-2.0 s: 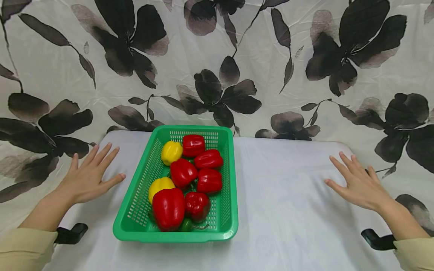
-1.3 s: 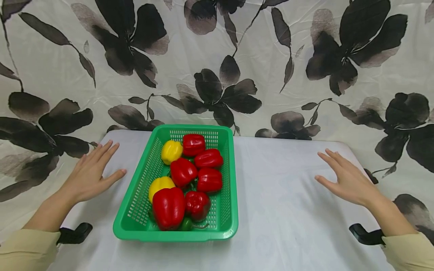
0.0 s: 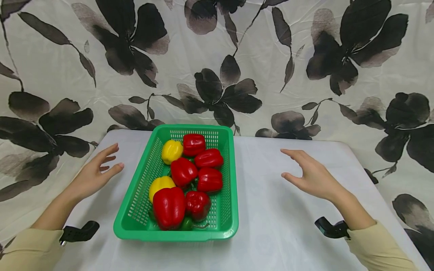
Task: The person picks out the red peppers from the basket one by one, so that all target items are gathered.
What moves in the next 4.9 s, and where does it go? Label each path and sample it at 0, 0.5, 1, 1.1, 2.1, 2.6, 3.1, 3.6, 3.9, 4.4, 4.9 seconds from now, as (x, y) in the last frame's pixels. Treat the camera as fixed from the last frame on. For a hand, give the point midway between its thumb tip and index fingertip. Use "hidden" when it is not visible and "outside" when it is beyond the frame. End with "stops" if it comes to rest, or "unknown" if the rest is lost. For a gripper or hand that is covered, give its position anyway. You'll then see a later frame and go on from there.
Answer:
left hand: (113, 153) (118, 157) (122, 160) (123, 162) (130, 168) stops
right hand: (272, 162) (255, 164) (240, 166) (237, 166) (202, 169) (188, 172) (177, 177) (168, 184) (162, 186) (155, 194) (154, 198)

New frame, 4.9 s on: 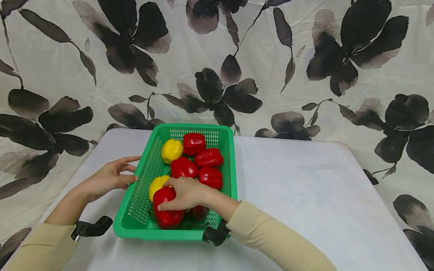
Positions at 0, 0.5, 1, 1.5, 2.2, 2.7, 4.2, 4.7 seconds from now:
red bell pepper: (169, 208) (168, 207) (168, 198) (175, 187) (194, 164) (208, 155) (244, 137) (247, 142)
right hand: (154, 197) (153, 197) (157, 189) (164, 178) (184, 156) (197, 146) (233, 130) (239, 135)

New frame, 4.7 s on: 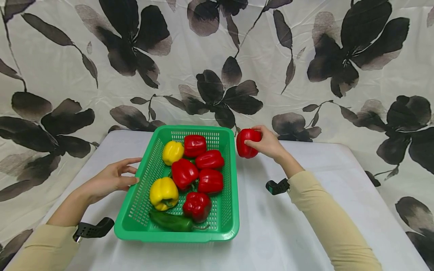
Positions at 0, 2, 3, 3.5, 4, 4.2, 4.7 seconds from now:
red bell pepper: (248, 143) (252, 155) stops
right hand: (240, 136) (243, 146) (247, 144) (247, 144) (248, 144) (248, 143) (245, 141)

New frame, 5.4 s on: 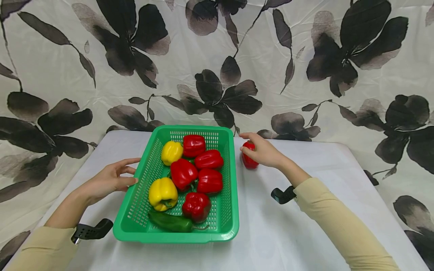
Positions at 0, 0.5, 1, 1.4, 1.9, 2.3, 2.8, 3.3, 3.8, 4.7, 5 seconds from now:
right hand: (230, 142) (218, 145) (203, 154) (190, 166) (183, 177) (179, 186) (175, 195) (176, 204) (178, 209) (180, 206) (180, 203)

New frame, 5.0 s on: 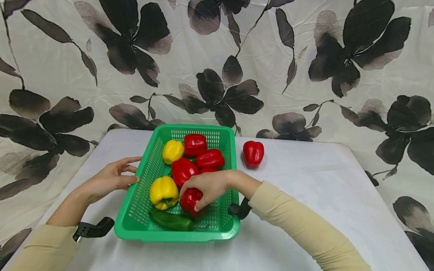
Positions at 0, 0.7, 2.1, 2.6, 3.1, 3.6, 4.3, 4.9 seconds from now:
red bell pepper: (194, 202) (196, 186) (221, 153) (240, 153) (261, 146) (272, 147) (279, 148) (278, 150)
right hand: (181, 202) (184, 184) (215, 148) (234, 150) (256, 144) (268, 144) (275, 146) (273, 146)

